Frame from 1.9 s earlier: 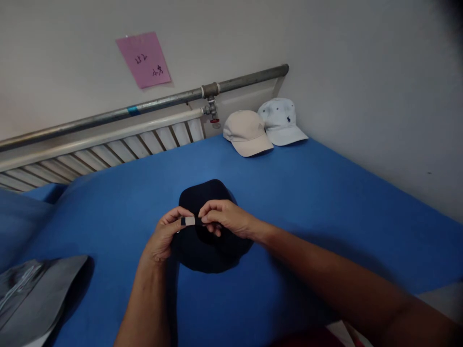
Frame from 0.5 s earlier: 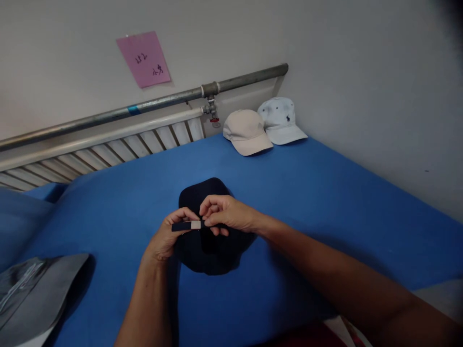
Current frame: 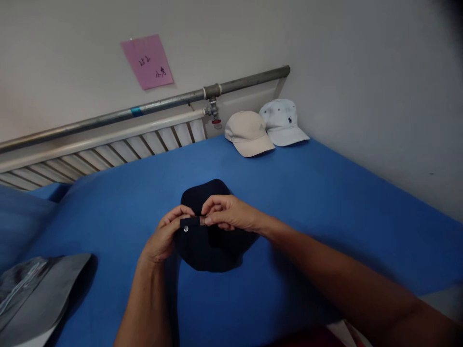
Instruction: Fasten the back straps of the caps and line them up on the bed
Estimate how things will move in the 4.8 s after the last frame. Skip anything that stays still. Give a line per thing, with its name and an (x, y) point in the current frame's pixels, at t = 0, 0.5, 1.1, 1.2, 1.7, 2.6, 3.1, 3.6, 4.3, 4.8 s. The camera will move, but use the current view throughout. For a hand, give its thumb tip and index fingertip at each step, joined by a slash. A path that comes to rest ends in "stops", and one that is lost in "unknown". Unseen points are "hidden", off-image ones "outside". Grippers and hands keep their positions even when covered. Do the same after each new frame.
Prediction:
left hand: (193, 214)/(193, 216) (193, 221)/(187, 227) (193, 222)/(186, 228) (194, 222)/(186, 228) (193, 226)/(187, 230) (198, 234)/(202, 225) (194, 221)/(196, 213) (195, 217)/(188, 213) (195, 224)/(188, 213) (198, 222)/(188, 214)
right hand: (205, 222)/(204, 215) (202, 225)/(199, 214) (202, 231)/(197, 223) (202, 231)/(197, 222) (199, 230)/(205, 230) (204, 223)/(202, 225) (206, 217)/(206, 216) (203, 218)/(203, 220) (206, 221)/(206, 221) (209, 220)/(210, 225)

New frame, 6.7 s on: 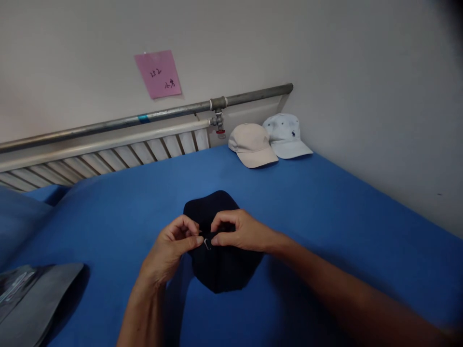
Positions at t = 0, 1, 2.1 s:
left hand: (204, 237)/(194, 234) (208, 248)/(212, 234) (212, 239)/(211, 232)
right hand: (213, 241)/(213, 235) (213, 245)/(219, 241) (221, 230)/(219, 228)

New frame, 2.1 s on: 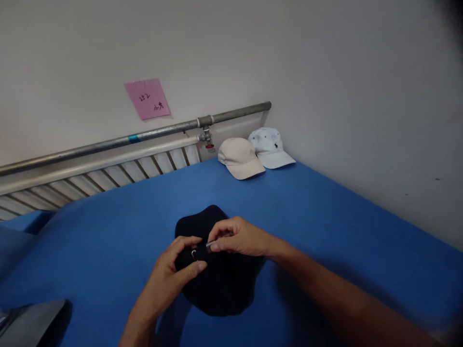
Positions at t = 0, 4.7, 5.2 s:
dark navy baseball cap: (217, 263) (159, 290) (171, 289)
right hand: (210, 248)/(209, 246) (207, 260)/(202, 257) (209, 236)/(206, 242)

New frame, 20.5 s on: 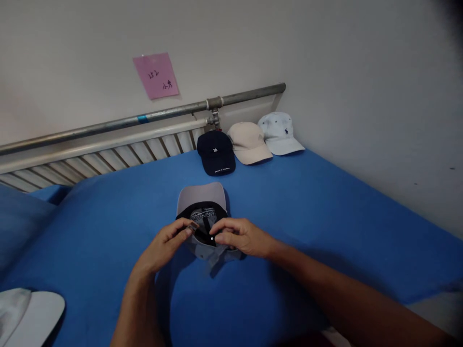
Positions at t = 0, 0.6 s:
right hand: (215, 239)/(210, 235) (217, 205)/(214, 198)

